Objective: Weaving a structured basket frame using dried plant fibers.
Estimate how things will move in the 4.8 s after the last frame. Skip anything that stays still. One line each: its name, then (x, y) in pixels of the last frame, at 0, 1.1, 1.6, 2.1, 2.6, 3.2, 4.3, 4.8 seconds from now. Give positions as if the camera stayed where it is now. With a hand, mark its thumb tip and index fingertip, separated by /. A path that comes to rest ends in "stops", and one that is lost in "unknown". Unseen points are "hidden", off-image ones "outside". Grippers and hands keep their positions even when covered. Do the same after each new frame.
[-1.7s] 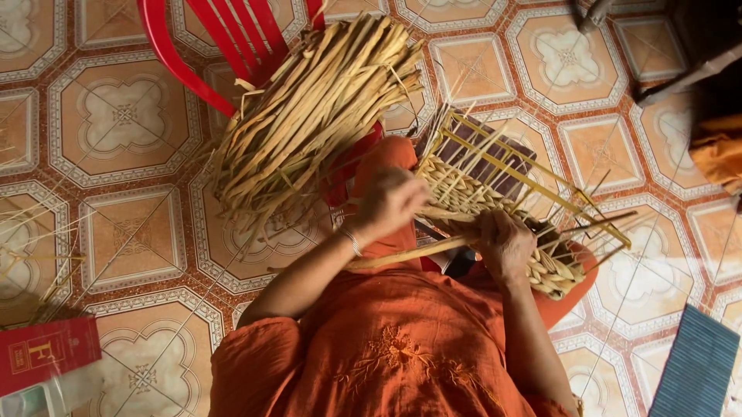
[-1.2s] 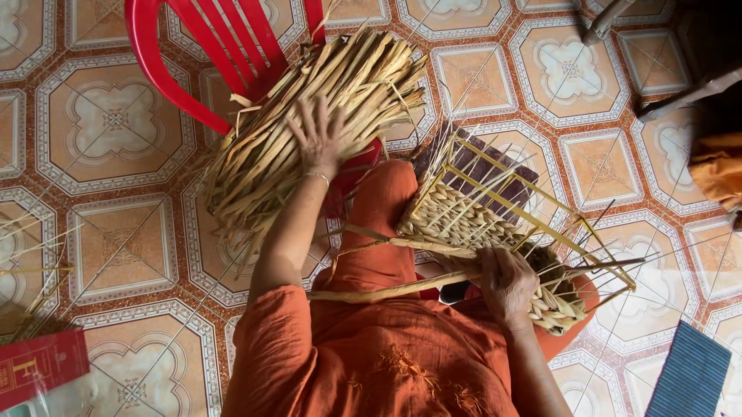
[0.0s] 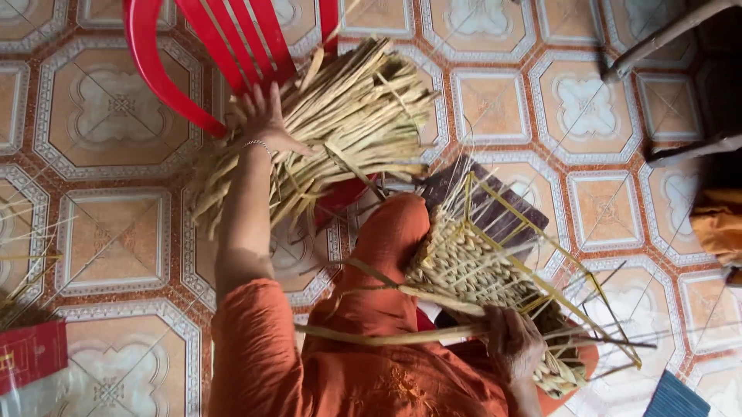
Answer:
partly woven basket with yellow frame: (504, 284) (496, 269) (503, 277) (505, 267) (508, 277) (551, 284) (526, 312) (523, 312)
bundle of dried plant fibers: (315, 133) (315, 144) (302, 92) (296, 76) (313, 112) (326, 172) stops
left hand: (316, 156)/(275, 80) (315, 182)/(328, 132) (290, 91)/(283, 41) (283, 60)/(274, 11) (304, 123)/(320, 68) (386, 231)/(389, 229) (437, 303)/(435, 295) (442, 305)/(442, 302)
right hand: (495, 307)/(492, 311) (498, 302)/(495, 303) (504, 302)/(500, 304) (504, 295)/(500, 299) (509, 306)/(506, 315) (587, 264)/(571, 277) (497, 310)/(491, 322) (485, 316)/(484, 338)

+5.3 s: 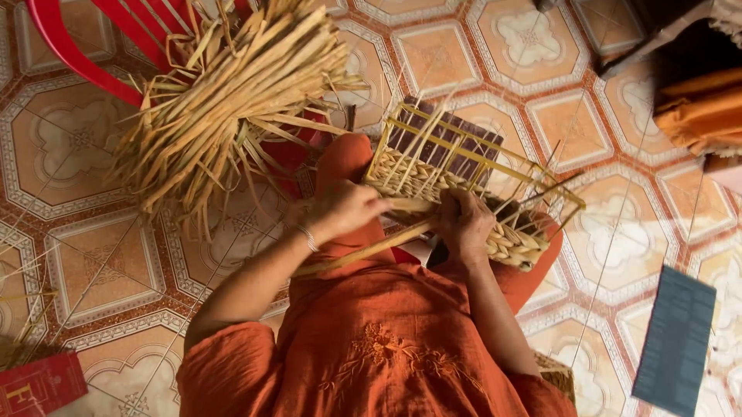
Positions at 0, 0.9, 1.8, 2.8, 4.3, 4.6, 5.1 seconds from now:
left hand: (389, 202)/(366, 212) (411, 191)/(421, 182) (422, 218)/(419, 218) (396, 219)/(384, 195) (384, 187)/(378, 178) (378, 184)/(369, 182) (365, 207)/(370, 204)
right hand: (445, 190)/(449, 194) (431, 198)/(431, 196) (438, 190)/(434, 186) (437, 178)/(436, 182) (422, 190)/(423, 192) (427, 180)/(427, 184) (417, 194)/(416, 181)

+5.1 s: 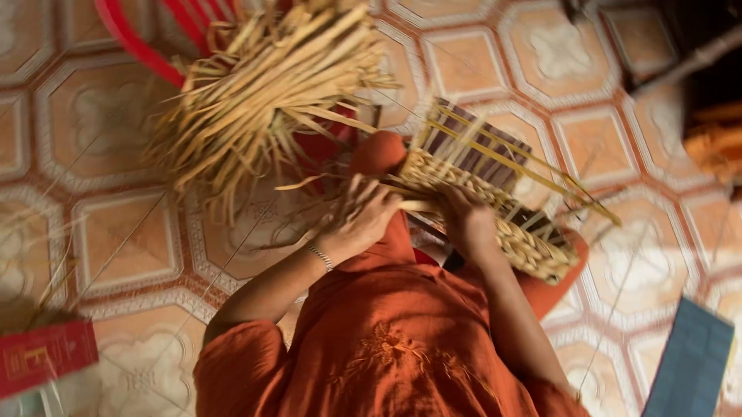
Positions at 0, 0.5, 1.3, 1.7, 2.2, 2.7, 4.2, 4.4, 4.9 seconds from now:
partly woven basket with yellow frame: (493, 195) (494, 191) (501, 193) (506, 195) (484, 194) (480, 173) (491, 165) (493, 162) (501, 157)
left hand: (385, 205)/(390, 202) (427, 163)/(432, 153) (432, 199)/(437, 185) (402, 189)/(395, 187) (167, 244)/(166, 240) (244, 338)/(243, 345) (296, 257)/(279, 239) (293, 251)/(277, 231) (293, 187)/(275, 165)
right hand: (440, 197)/(440, 184) (448, 188)/(451, 188) (443, 182)/(440, 181) (442, 181)/(439, 186) (459, 181)/(455, 193) (474, 171)/(465, 179) (424, 182)/(430, 186) (426, 180)/(433, 185) (429, 173)/(436, 174)

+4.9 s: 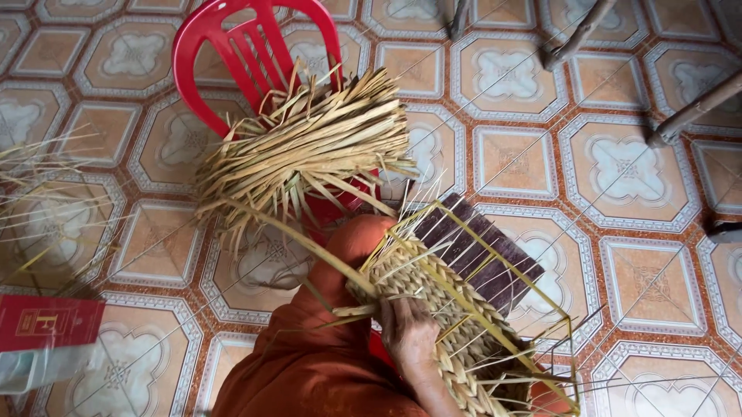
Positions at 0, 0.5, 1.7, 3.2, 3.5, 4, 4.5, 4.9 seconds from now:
partly woven basket with yellow frame: (466, 313) (475, 298) (430, 352) (419, 379) (431, 372) (429, 363) (427, 369) (407, 370)
black scissors: hidden (167, 197) (283, 119) stops
left hand: (263, 251)/(255, 224) (261, 198)/(251, 172) (335, 310)/(327, 297) (364, 296)/(366, 297) (324, 280)/(334, 295) (340, 305)/(333, 293) (310, 344)/(310, 311) (328, 289)/(321, 291)
right hand: (385, 299)/(391, 302) (393, 287)/(397, 292) (367, 317)/(372, 318) (355, 332)/(354, 326) (365, 316)/(364, 311) (359, 310)/(359, 311) (363, 309)/(360, 297) (346, 308)/(349, 301)

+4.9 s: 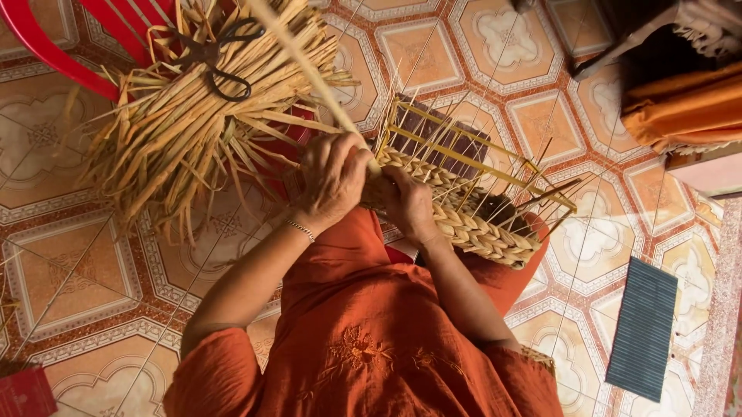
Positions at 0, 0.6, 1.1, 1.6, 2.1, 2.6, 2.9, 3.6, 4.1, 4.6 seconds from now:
partly woven basket with yellow frame: (466, 185) (469, 188) (468, 192) (467, 191) (460, 186) (466, 188) (461, 185) (519, 178) (481, 188) (456, 193)
left hand: (370, 153)/(367, 153) (371, 163)/(380, 147) (355, 161)/(355, 165) (356, 161)/(352, 164) (309, 164)/(301, 159) (350, 197)/(344, 201) (327, 187)/(326, 185) (361, 171)/(354, 154) (428, 223)/(408, 159) (353, 216)/(354, 198)
right hand: (385, 178)/(384, 171) (366, 177)/(372, 181) (378, 177)/(379, 166) (367, 174)/(373, 170) (365, 174)/(370, 167) (367, 170)/(369, 173) (360, 173)/(364, 167) (459, 161)/(464, 151) (539, 241)/(538, 229) (518, 245)/(535, 228)

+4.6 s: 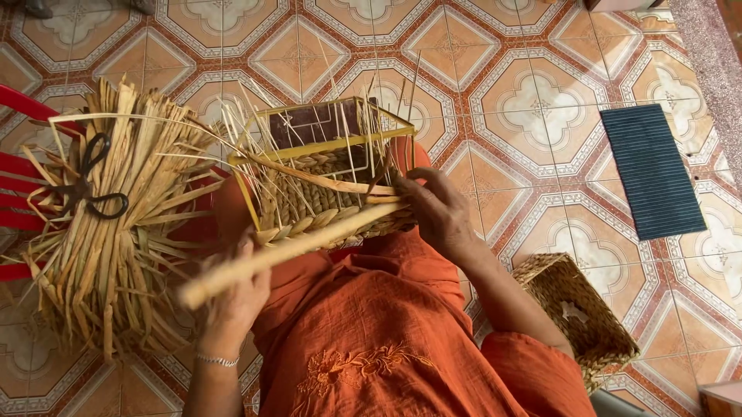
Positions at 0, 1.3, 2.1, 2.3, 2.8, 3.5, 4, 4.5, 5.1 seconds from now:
partly woven basket with yellow frame: (327, 180) (325, 177) (319, 182) (321, 175) (322, 165) (322, 156) (326, 160) (332, 154) (334, 154)
black scissors: (87, 185) (87, 185) (87, 185) (87, 185) (87, 185) (70, 170) outside (39, 184) (35, 177)
left hand: (261, 253)/(251, 238) (348, 219)/(336, 203) (283, 240)/(273, 232) (189, 211)/(193, 214) (191, 163)/(169, 146) (117, 196)/(110, 194) (7, 224)/outside (62, 220)/(51, 208) (128, 168)/(121, 166)
right hand: (404, 193)/(403, 171) (394, 203)/(389, 200) (389, 203)/(392, 201) (391, 195)/(393, 194) (393, 192)/(394, 188) (393, 189)/(393, 185) (399, 188)/(399, 184) (403, 181)/(405, 178) (404, 188)/(404, 182)

